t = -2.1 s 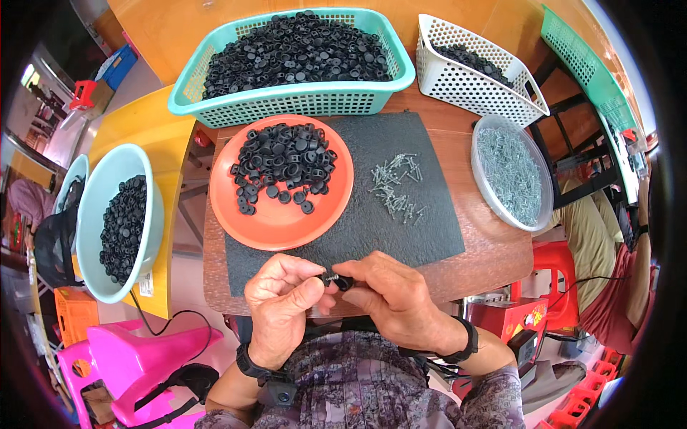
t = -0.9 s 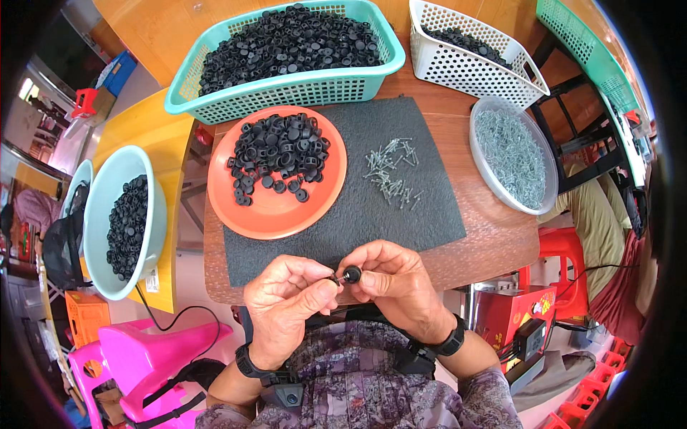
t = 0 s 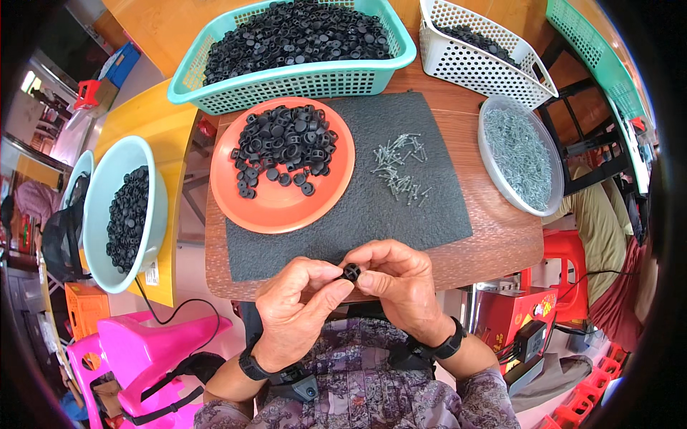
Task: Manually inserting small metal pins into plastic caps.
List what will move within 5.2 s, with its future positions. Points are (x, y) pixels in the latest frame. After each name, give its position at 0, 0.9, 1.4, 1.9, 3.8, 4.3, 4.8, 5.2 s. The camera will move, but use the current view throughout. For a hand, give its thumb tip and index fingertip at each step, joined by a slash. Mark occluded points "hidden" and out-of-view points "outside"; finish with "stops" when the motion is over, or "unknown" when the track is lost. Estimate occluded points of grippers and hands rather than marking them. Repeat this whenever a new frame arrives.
left hand: (344, 283)/(335, 275) (348, 288)/(338, 276) (352, 285)/(341, 277) (353, 287)/(344, 276) (352, 288)/(341, 278) (354, 289)/(343, 266) (356, 290)/(346, 264) (356, 292)/(347, 262)

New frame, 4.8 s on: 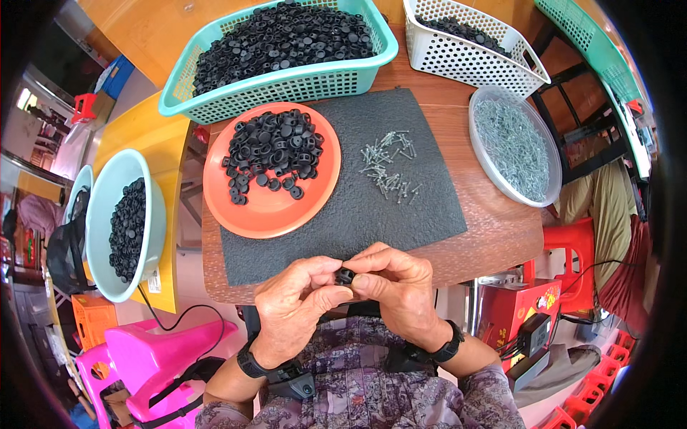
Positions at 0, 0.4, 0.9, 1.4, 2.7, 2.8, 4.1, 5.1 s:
black plastic cap with metal pin: (345, 277) (345, 277) (347, 277) (348, 279) (406, 160) (430, 100) hidden hidden
small black plastic cap: hidden hidden hidden hidden hidden hidden (269, 195) (292, 228)
left hand: (346, 291)/(335, 265) (347, 293)/(337, 263) (350, 292)/(344, 261) (349, 288)/(347, 265) (328, 244)/(325, 219) (289, 236)/(280, 209) (275, 198)/(264, 194) (299, 234)/(283, 225)
right hand: (355, 284)/(350, 268) (354, 283)/(353, 268) (355, 284)/(357, 270) (356, 282)/(356, 274) (395, 189)/(403, 166) (430, 117)/(436, 99) (470, 97)/(470, 97) (477, 86)/(474, 85)

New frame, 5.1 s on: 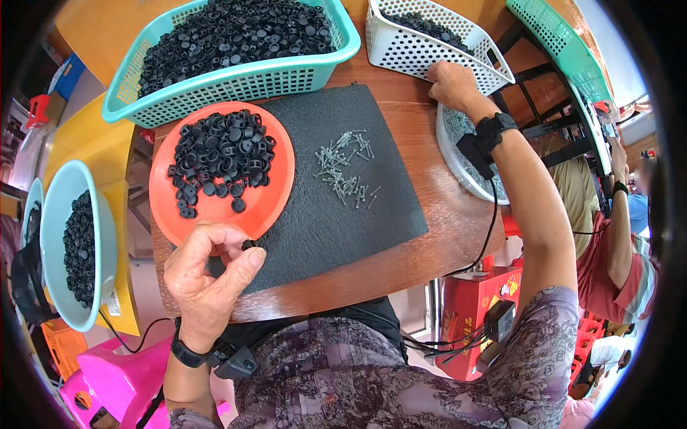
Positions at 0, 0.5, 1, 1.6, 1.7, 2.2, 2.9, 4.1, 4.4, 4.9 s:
black plastic cap with metal pin: hidden (426, 100) (418, 100) (405, 98) (407, 95) hidden hidden hidden hidden hidden
small black plastic cap: (249, 246) (260, 246) (259, 250) (255, 250) (257, 249) (277, 229) hidden hidden hidden hidden
clear round plastic bowl: (474, 153) (474, 153) (474, 153) (482, 165) hidden hidden hidden hidden hidden hidden
left hand: (257, 252)/(240, 243) (270, 253)/(252, 242) (268, 255)/(250, 246) (263, 257)/(246, 245) (265, 255)/(248, 244) (283, 241)/(264, 222) (230, 153)/(223, 151) (282, 245)/(271, 228) (335, 293)/(323, 282) (377, 299)/(375, 278)
right hand: (438, 83)/(435, 82) (439, 94)/(434, 91) (430, 102)/(419, 95) (411, 97)/(404, 90) (411, 92)/(406, 85) (445, 15)/(440, 10) (514, 216)/(511, 213) (524, 209)/(521, 215) (515, 198)/(508, 200) (475, 209)/(469, 208)

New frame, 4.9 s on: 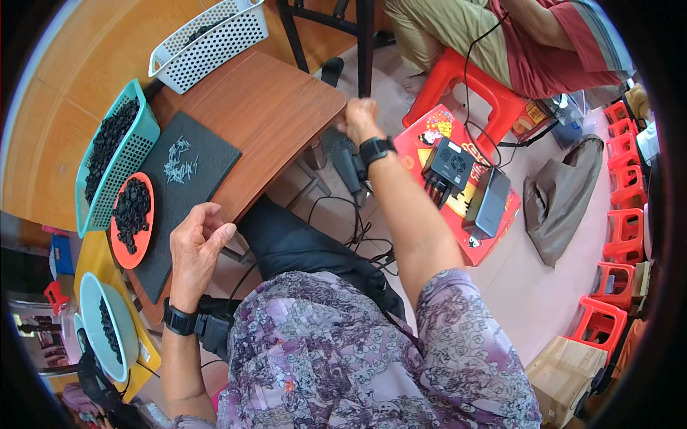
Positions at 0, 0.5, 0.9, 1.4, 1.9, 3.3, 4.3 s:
clear round plastic bowl: hidden hidden hidden (292, 122) (292, 122) (302, 114) (327, 73)
left hand: (232, 227)/(219, 212) (269, 193)/(253, 162) (282, 200)/(274, 148) (279, 171)/(268, 149) (264, 172)/(281, 153) (287, 176)/(295, 150) (290, 178)/(272, 132)
right hand: (348, 101)/(345, 105) (332, 151)/(329, 158) (334, 146)/(334, 148) (329, 138)/(331, 137) (317, 133)/(320, 134) (321, 124)/(325, 127) (349, 73)/(349, 75)

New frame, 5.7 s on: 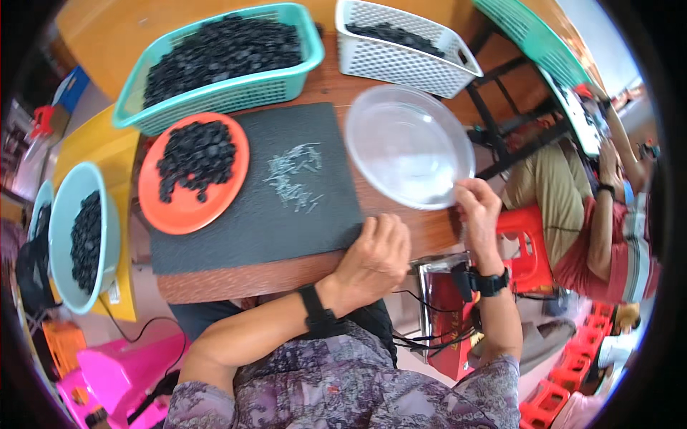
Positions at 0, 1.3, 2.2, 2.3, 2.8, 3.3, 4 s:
left hand: (400, 267)/(402, 226) (386, 267)/(403, 237) (388, 267)/(417, 238) (389, 267)/(418, 236) (397, 264)/(404, 240) (374, 279)/(380, 269) (338, 297)/(340, 284)
right hand: (460, 189)/(456, 185) (515, 176)/(510, 180) (383, 221)/(386, 217) (381, 221)/(383, 222) (390, 211)/(396, 206) (381, 193)/(390, 181) (376, 209)/(386, 200)

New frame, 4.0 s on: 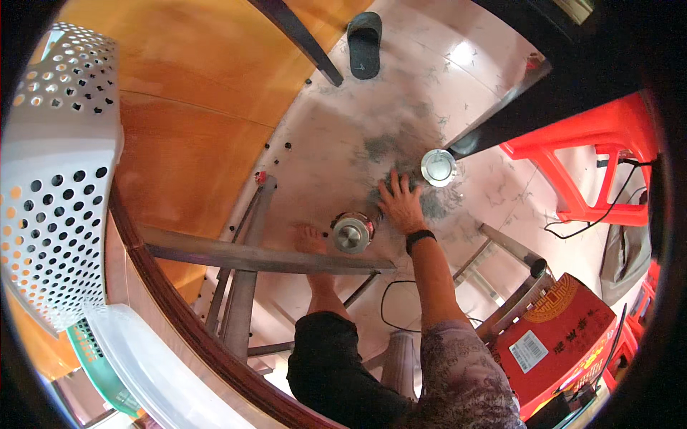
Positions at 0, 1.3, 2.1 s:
handful of small metal pins: (406, 191) hidden (548, 250)
right hand: (381, 205)/(383, 183) (388, 215)/(385, 216) (578, 221)/(566, 225)

